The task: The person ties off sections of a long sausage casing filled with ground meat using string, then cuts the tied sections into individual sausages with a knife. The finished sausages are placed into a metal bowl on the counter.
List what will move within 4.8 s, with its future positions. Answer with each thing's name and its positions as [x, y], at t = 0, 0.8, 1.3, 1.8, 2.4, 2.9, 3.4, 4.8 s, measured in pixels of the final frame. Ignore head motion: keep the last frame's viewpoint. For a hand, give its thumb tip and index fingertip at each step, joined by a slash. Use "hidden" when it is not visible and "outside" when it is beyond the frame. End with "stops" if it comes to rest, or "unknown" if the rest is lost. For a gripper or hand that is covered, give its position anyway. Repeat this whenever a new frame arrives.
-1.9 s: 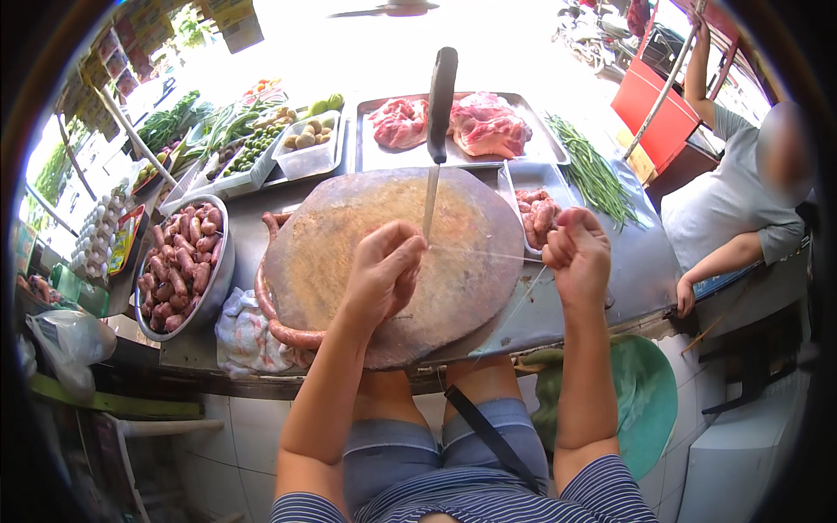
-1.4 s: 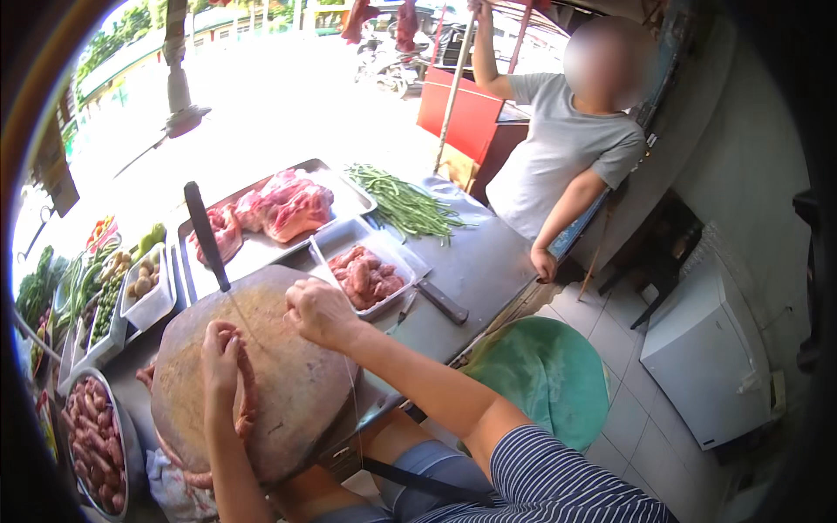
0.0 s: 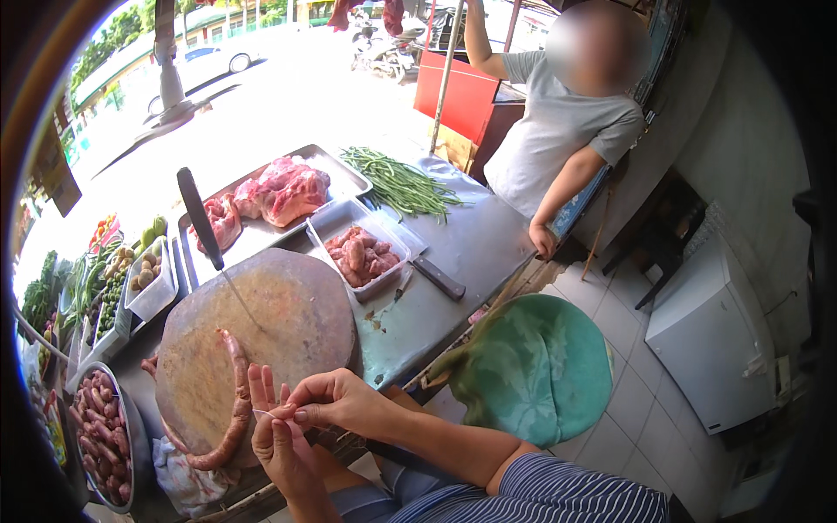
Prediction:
thin white string: [267, 412] [279, 409] [278, 410] [278, 411] [308, 407] [298, 408] [288, 408] [285, 409]
left hand: [275, 419]/[289, 407] [287, 415]/[301, 406] [287, 419]/[305, 410] [285, 418]/[303, 411] [280, 405]/[309, 415] [313, 401]/[309, 389] [293, 413]/[289, 398] [296, 414]/[293, 415]
right hand: [293, 416]/[281, 414] [307, 412]/[304, 413] [313, 414]/[313, 412] [313, 409]/[317, 412] [309, 394]/[310, 397] [303, 397]/[302, 397] [297, 405]/[300, 406] [302, 410]/[300, 407]

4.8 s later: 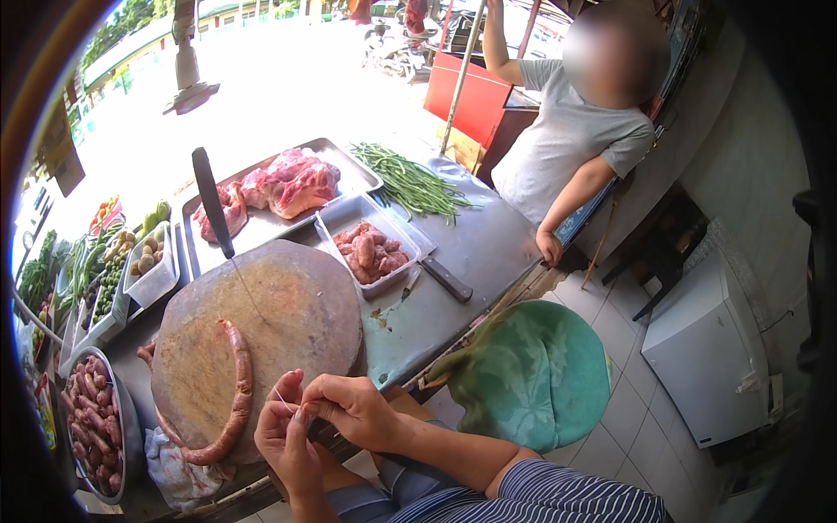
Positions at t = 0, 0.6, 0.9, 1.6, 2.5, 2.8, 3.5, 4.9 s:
long stuffed sausage casing: [228, 439] [228, 439] [228, 439] [195, 369] [242, 421] [241, 444] [218, 432] [195, 428]
thin white string: [290, 405] [283, 408] [290, 398] hidden hidden [263, 432] [334, 357] [328, 374]
left hand: [301, 412]/[299, 412] [313, 419]/[288, 384] [288, 415]/[314, 381] [191, 365]/[204, 362] [293, 470]/[249, 415] [257, 476]/[244, 440] [272, 392]/[284, 377] [307, 392]/[321, 410]
right hand: [308, 407]/[306, 404] [300, 408]/[303, 409] [318, 414]/[301, 420] [315, 419]/[301, 406] [249, 443]/[246, 438] [251, 452]/[253, 453] [318, 377]/[292, 336] [324, 397]/[291, 371]

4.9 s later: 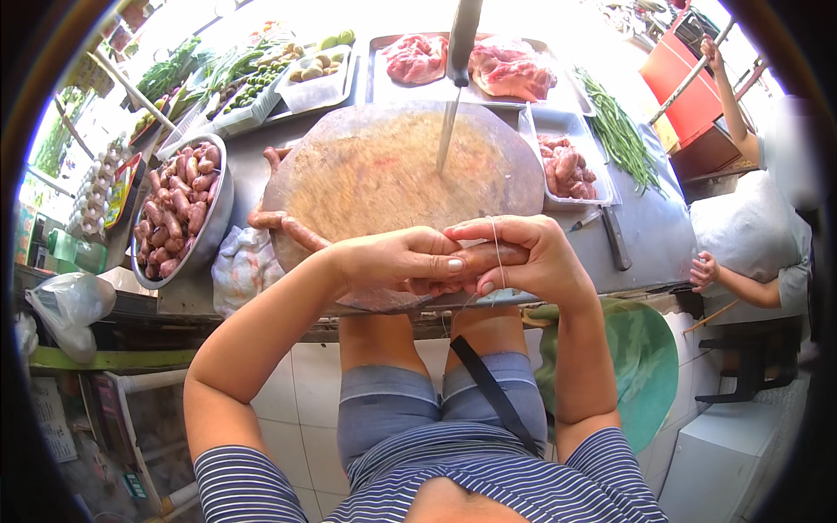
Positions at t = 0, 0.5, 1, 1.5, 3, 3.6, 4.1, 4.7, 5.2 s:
long stuffed sausage casing: [314, 242] [335, 252] [328, 247] [339, 255] [330, 248] [314, 229] [305, 220] [309, 217] [331, 217]
thin white string: [498, 259] [498, 249] [463, 249] [490, 261] [523, 293] [544, 249] [464, 181] [446, 158] [460, 207]
short tied sausage link: hidden hidden hidden hidden [449, 292] [517, 240] hidden hidden [434, 191]
left hand: [465, 264]/[459, 289] [465, 238]/[452, 274] [421, 221]/[415, 258] [454, 271]/[443, 278] [415, 270]/[408, 282] [482, 233]/[471, 231] [449, 180]/[448, 185] [419, 140]/[415, 141] [439, 191]/[445, 175]
right hand: [478, 279]/[460, 234] [472, 268]/[457, 230] [446, 270]/[442, 236] [484, 233]/[478, 236] [632, 222]/[624, 220] [595, 206]/[592, 183] [477, 193]/[472, 172] [469, 172]/[465, 158] [459, 211]/[454, 189]

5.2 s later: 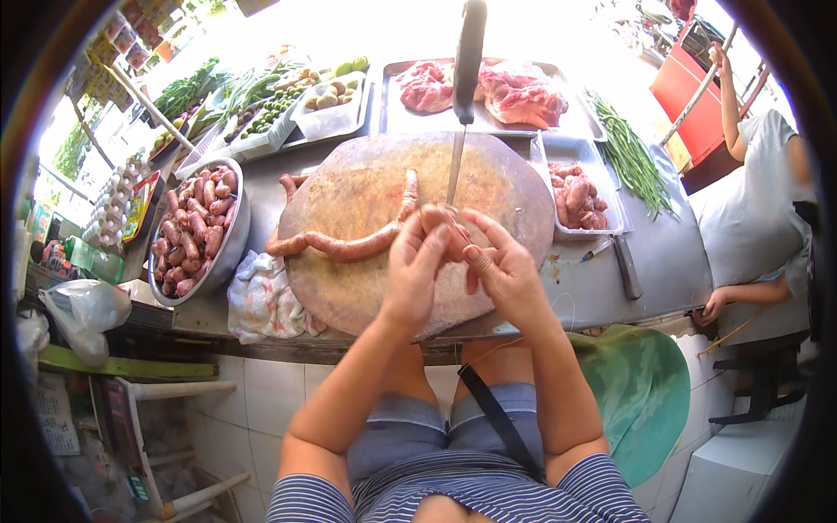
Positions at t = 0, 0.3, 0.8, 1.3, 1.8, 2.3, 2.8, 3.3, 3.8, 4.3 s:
thin white string: [468, 242] [472, 197] [496, 189] [491, 196] [436, 290] [456, 250] [452, 260] [493, 313] [472, 324] [450, 334]
short tied sausage link: [442, 228] [438, 203] hidden hidden hidden hidden hidden hidden hidden hidden
left hand: [447, 227]/[454, 210] [441, 207]/[446, 187] [310, 190]/[301, 178] [205, 217]/[180, 201] [446, 282]/[451, 276] [455, 257]/[477, 255] [451, 275]/[476, 275] [474, 316]/[485, 335] [454, 318]/[460, 300] [447, 315]/[448, 307]
right hand: [467, 247]/[463, 224] [494, 203]/[486, 204] [512, 192]/[505, 191] [503, 194]/[499, 195] [472, 273]/[458, 266] [479, 272]/[471, 266] [467, 294]/[458, 286] [488, 294]/[491, 292] [455, 319]/[461, 325] [465, 312]/[465, 307]

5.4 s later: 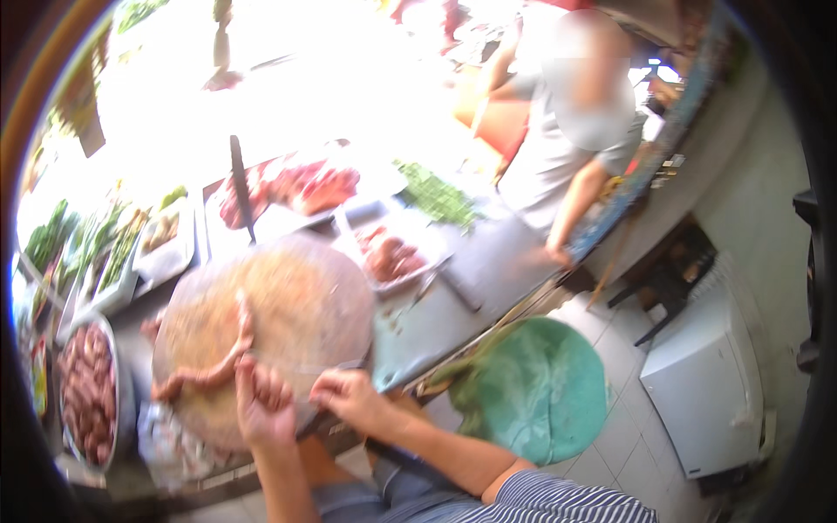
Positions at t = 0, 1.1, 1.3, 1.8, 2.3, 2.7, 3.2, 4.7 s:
long stuffed sausage casing: [209, 378] [209, 378] [209, 378] [209, 378] [209, 378] [209, 378] [207, 374] [221, 404]
thin white string: [294, 390] hidden hidden [321, 408] [302, 391] [305, 394] [315, 430] [283, 356]
left hand: [235, 359]/[246, 356] [310, 399]/[314, 388] [305, 404]/[305, 392] [312, 403]/[312, 403] [315, 404]/[307, 388] [281, 389]/[303, 378] [249, 318]/[237, 313] [304, 394]/[279, 358]
right hand: [314, 393]/[317, 392] [308, 411]/[310, 408] [310, 400]/[311, 400] [325, 397]/[318, 390] [326, 386]/[325, 390] [332, 403]/[314, 402] [321, 438]/[305, 425] [291, 381]/[297, 377]

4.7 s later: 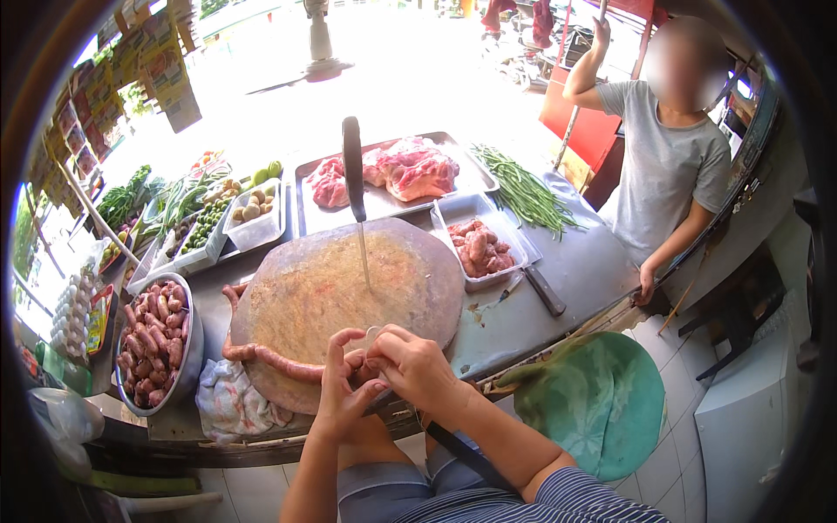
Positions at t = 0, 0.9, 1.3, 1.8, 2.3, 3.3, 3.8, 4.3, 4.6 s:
long stuffed sausage casing: [301, 371] [300, 371] [286, 364] [295, 369] [293, 367] [281, 351] [293, 352] stops
thin white string: [371, 335] [377, 404] [358, 403] [425, 335] [402, 356] [382, 268] [399, 345] [431, 336] [429, 333]
left hand: [385, 373]/[366, 336] [360, 397]/[368, 400] [335, 369]/[344, 378] [359, 363]/[371, 371] [369, 355]/[369, 375] [353, 278]/[345, 268] [396, 355]/[402, 362] [380, 351]/[384, 359] [377, 338]/[381, 349]
right hand: [375, 359]/[381, 356] [367, 391]/[368, 379] [385, 417]/[369, 416] [487, 300]/[475, 296] [449, 276]/[437, 284] [411, 261]/[411, 260] [410, 335]/[407, 337] [458, 352]/[459, 339] [430, 397]/[427, 375]

